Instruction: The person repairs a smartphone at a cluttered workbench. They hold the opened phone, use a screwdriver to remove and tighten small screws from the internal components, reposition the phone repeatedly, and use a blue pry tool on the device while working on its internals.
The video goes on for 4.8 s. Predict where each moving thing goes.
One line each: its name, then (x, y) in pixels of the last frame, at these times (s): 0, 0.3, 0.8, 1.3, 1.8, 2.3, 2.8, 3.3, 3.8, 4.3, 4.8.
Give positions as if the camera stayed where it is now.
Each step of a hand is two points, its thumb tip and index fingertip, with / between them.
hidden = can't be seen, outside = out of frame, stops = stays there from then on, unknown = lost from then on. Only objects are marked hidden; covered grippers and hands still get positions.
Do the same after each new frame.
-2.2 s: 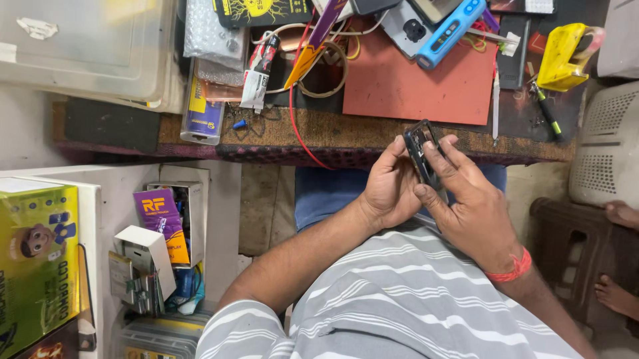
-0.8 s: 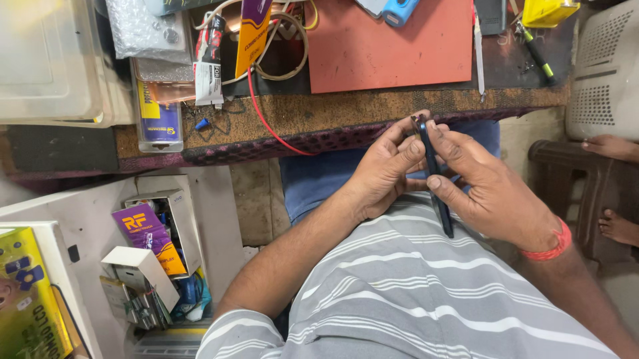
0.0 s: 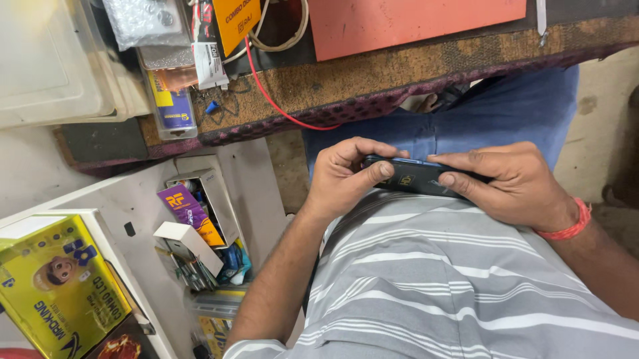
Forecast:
opened black smartphone: (424, 177) (427, 184) (450, 218) (441, 217) (435, 212) (428, 214) (462, 210) (477, 206) (409, 164) (383, 140) (426, 205)
left hand: (388, 167)/(392, 148) (396, 173)/(401, 164) (418, 207)/(424, 197) (420, 213)/(421, 200) (395, 202)/(407, 189) (412, 206)/(414, 192) (443, 212)/(440, 195) (467, 209)/(455, 187) (409, 157)/(407, 137) (334, 101)/(345, 94) (387, 179)/(396, 171)
right hand: (442, 184)/(434, 159) (448, 187)/(440, 164) (474, 230)/(458, 208) (452, 237)/(444, 212) (448, 228)/(432, 199) (446, 225)/(430, 203) (478, 220)/(464, 196) (494, 217)/(480, 188) (435, 177)/(423, 152) (417, 158)/(415, 115) (442, 209)/(430, 188)

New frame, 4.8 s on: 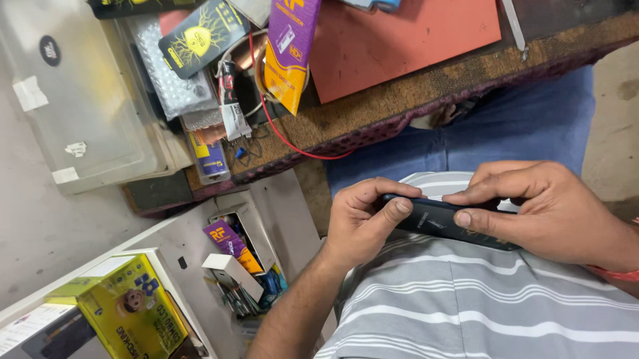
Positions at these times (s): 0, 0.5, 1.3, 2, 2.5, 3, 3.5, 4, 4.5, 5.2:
opened black smartphone: (447, 221) (456, 231) (494, 232) (484, 231) (479, 235) (448, 205) (425, 183) (413, 185) (417, 181) (407, 181)
left hand: (407, 203)/(414, 194) (422, 218)/(424, 210) (478, 235)/(473, 224) (461, 235)/(467, 209) (465, 228)/(467, 216) (424, 192)/(426, 182) (421, 151)/(431, 145) (408, 161)/(411, 152) (368, 142)/(371, 130) (370, 121)/(377, 122)
right hand: (465, 223)/(450, 205) (472, 232)/(463, 218) (510, 245)/(492, 221) (520, 241)/(508, 221) (500, 239)/(496, 223) (508, 196)/(485, 177) (470, 174)/(456, 157) (448, 183)/(446, 164) (433, 149)/(420, 130) (415, 129)/(397, 128)

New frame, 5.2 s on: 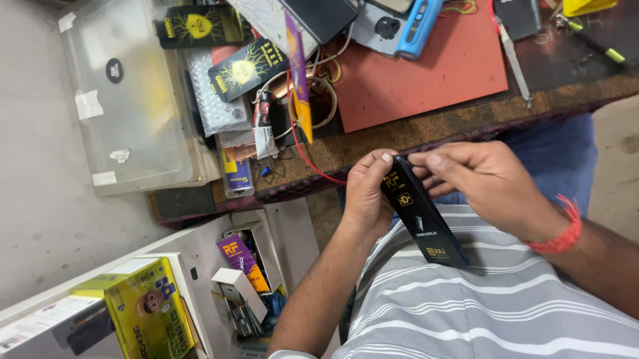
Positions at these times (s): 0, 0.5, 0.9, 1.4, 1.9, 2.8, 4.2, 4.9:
opened black smartphone: (421, 211) (418, 212) (414, 222) (418, 224) (422, 231) (435, 130) (422, 87) (422, 87)
black and green screwdriver: (594, 42) (594, 42) (594, 42) (594, 42) (594, 42) (594, 42) (614, 34) outside
left hand: (389, 155)/(396, 157) (383, 156)/(384, 158) (400, 191)/(402, 186) (400, 186)/(404, 187) (406, 193)/(407, 192) (411, 143)/(388, 86) (458, 123)/(459, 114) (615, 56)/(605, 51)
right hand: (431, 164)/(414, 163) (423, 196)/(418, 186) (421, 217)/(420, 213) (420, 212)/(417, 203) (424, 218)/(421, 213) (456, 166)/(435, 123) (610, 54)/(634, 34) outside

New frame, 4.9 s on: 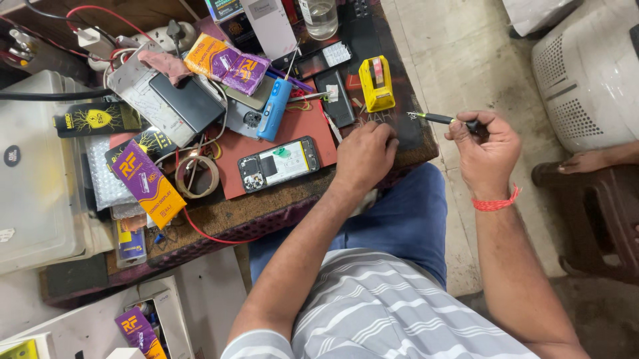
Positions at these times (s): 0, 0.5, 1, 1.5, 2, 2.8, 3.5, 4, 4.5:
black and green screwdriver: (449, 121) (421, 99) (377, 152) (313, 177) (286, 157) (237, 144) (206, 153) stops
left hand: (395, 141)/(390, 137) (391, 119)/(387, 115) (332, 168)/(315, 168) (297, 185)/(279, 187) (278, 198)/(259, 176) (285, 192)/(264, 168) stops
right hand: (452, 121)/(459, 117) (410, 106)/(440, 63) (361, 164)/(431, 119) (318, 183)/(366, 150) (295, 168)/(332, 123) (258, 146)/(257, 117) (240, 137)/(225, 113) (239, 145)/(224, 124) (237, 143)/(215, 117)

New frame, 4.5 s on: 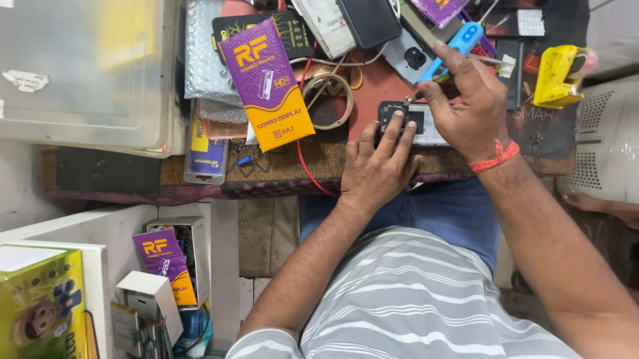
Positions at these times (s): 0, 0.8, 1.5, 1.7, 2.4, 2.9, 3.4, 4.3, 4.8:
black and green screwdriver: (434, 88) (601, 199) (584, 204) (580, 208) (584, 206) (585, 193) (556, 165) (492, 161) (488, 162)
left hand: (416, 158)/(411, 124) (516, 157)/(512, 150) (522, 130)/(512, 124) (514, 136)/(510, 122) (528, 123)/(518, 118) (526, 121)/(510, 114) (457, 154)/(459, 154) (404, 155)/(408, 168) (402, 157)/(407, 157)
right hand: (422, 85)/(435, 43) (591, 193)/outside (576, 202)/(623, 193) (574, 206)/(618, 195) (575, 204)/(619, 197) (580, 190)/(628, 184) (517, 171)/outside (456, 166)/(566, 147) (453, 168)/(563, 145)

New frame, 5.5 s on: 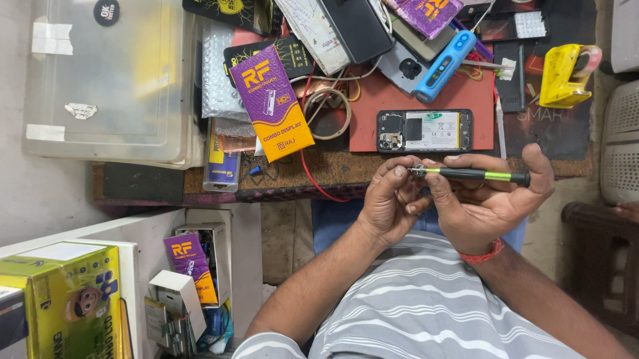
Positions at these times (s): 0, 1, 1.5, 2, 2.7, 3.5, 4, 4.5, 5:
black and green screwdriver: (469, 174) (443, 177) (444, 178) (460, 187) (452, 199) (485, 180) (491, 177) (488, 182) (494, 159)
left hand: (402, 170)/(408, 162) (417, 176)/(419, 173) (427, 179)/(426, 181) (428, 179)/(427, 185) (431, 188)/(429, 197) (418, 178)/(417, 180) (422, 185)/(423, 181) (423, 186)/(422, 182) (413, 180)/(425, 167)
right hand: (436, 176)/(522, 156) (431, 184)/(436, 170) (437, 181)/(440, 172) (441, 190)/(454, 183) (435, 194)/(451, 185) (473, 185)/(479, 176) (465, 183)/(564, 157) (461, 186)/(540, 165) (469, 167)/(553, 141)

